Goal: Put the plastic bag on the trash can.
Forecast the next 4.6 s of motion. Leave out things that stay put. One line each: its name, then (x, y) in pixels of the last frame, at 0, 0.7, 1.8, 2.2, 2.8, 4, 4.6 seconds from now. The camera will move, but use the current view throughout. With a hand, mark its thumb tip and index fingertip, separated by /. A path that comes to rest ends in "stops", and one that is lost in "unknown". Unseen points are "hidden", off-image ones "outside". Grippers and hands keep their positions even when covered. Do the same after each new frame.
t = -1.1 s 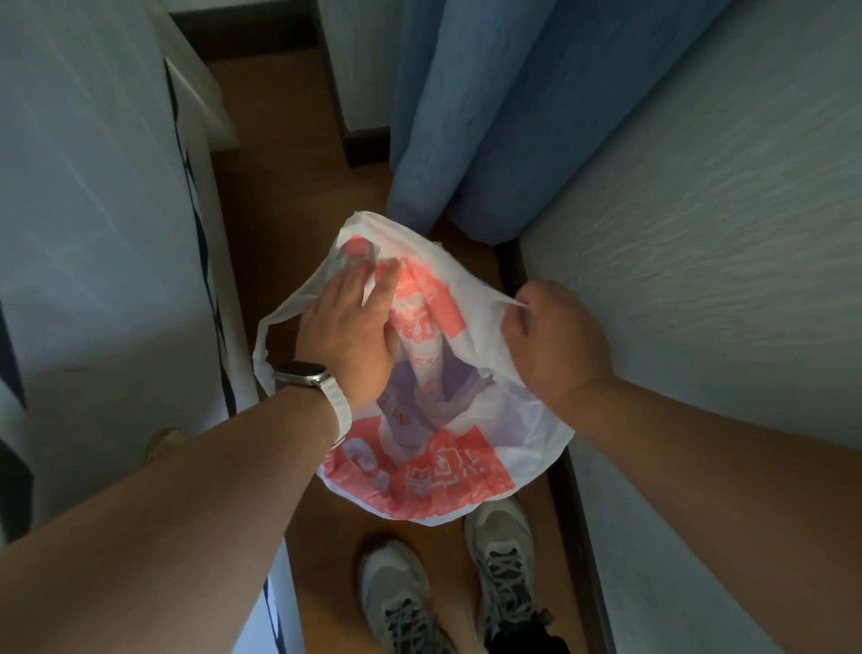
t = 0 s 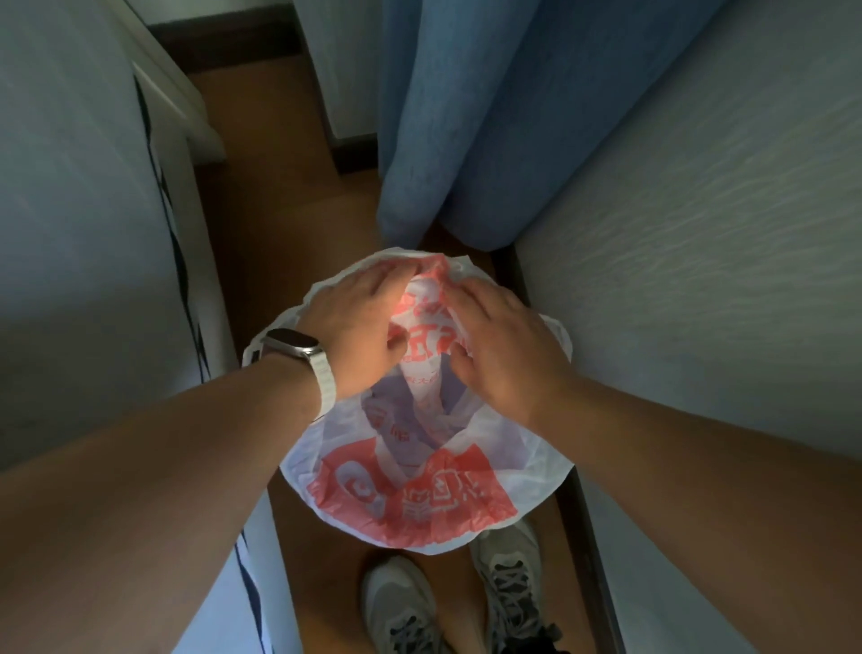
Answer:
white plastic bag with red print: (420, 411) (423, 434) (453, 419) (461, 431) (480, 432) (485, 445) (481, 457)
small round trash can: (420, 411) (421, 423) (456, 415) (465, 427) (479, 428) (483, 443) (478, 453)
left hand: (403, 332)/(420, 263) (383, 322)/(348, 329) (385, 315)/(363, 322) (401, 320)/(381, 331) (413, 331)/(391, 325) (417, 348)/(403, 336) (405, 352)/(400, 342)
right hand: (451, 343)/(445, 274) (478, 343)/(500, 338) (495, 305)/(516, 311) (455, 318)/(469, 284) (502, 304)/(524, 307) (477, 316)/(494, 298) (426, 339)/(429, 328)

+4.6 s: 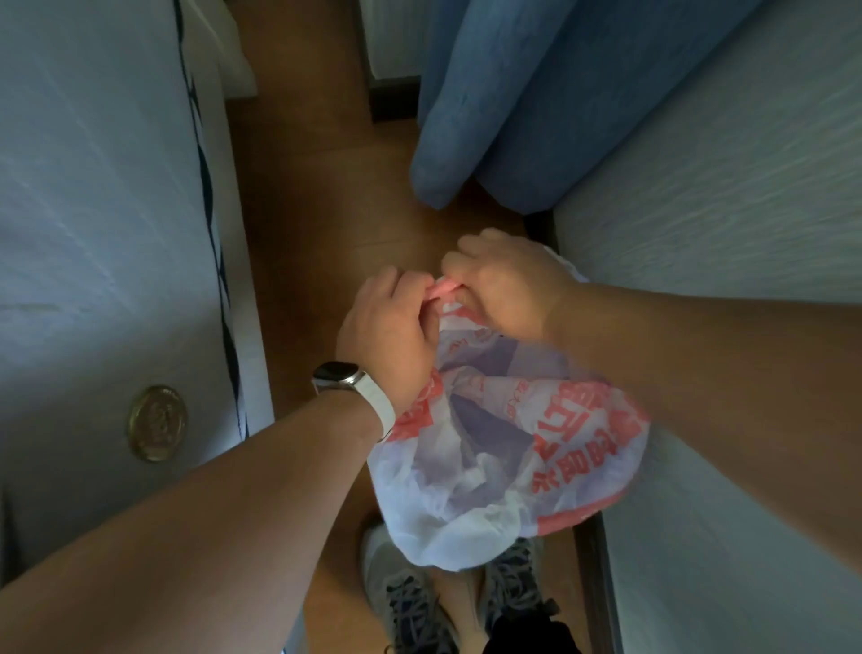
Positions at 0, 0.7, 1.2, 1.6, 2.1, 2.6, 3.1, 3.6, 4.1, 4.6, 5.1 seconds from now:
white plastic bag with red print: (501, 418) (500, 415) (506, 398) (511, 396) (517, 400) (520, 383) (505, 407) (511, 389) (494, 398) (506, 416) (502, 397)
small round trash can: (501, 411) (508, 406) (508, 394) (514, 392) (516, 393) (520, 383) (504, 399) (507, 385) (493, 392) (497, 406) (496, 389)
left hand: (432, 301)/(428, 290) (434, 303)/(437, 282) (444, 304)/(432, 265) (440, 311)/(436, 257) (427, 349)/(414, 305) (425, 300)/(411, 304) (422, 303)/(418, 310) (404, 313)/(399, 328) (405, 321)/(375, 303) (387, 344)/(387, 360) (404, 303)/(363, 267)
right hand: (455, 291)/(459, 280) (474, 294)/(496, 255) (488, 278)/(521, 271) (494, 282)/(502, 240) (449, 291)/(450, 277) (491, 269)/(526, 265) (429, 298)/(426, 281) (489, 262)/(518, 259) (470, 298)/(465, 251) (431, 293)/(446, 280) (440, 257)/(443, 215)

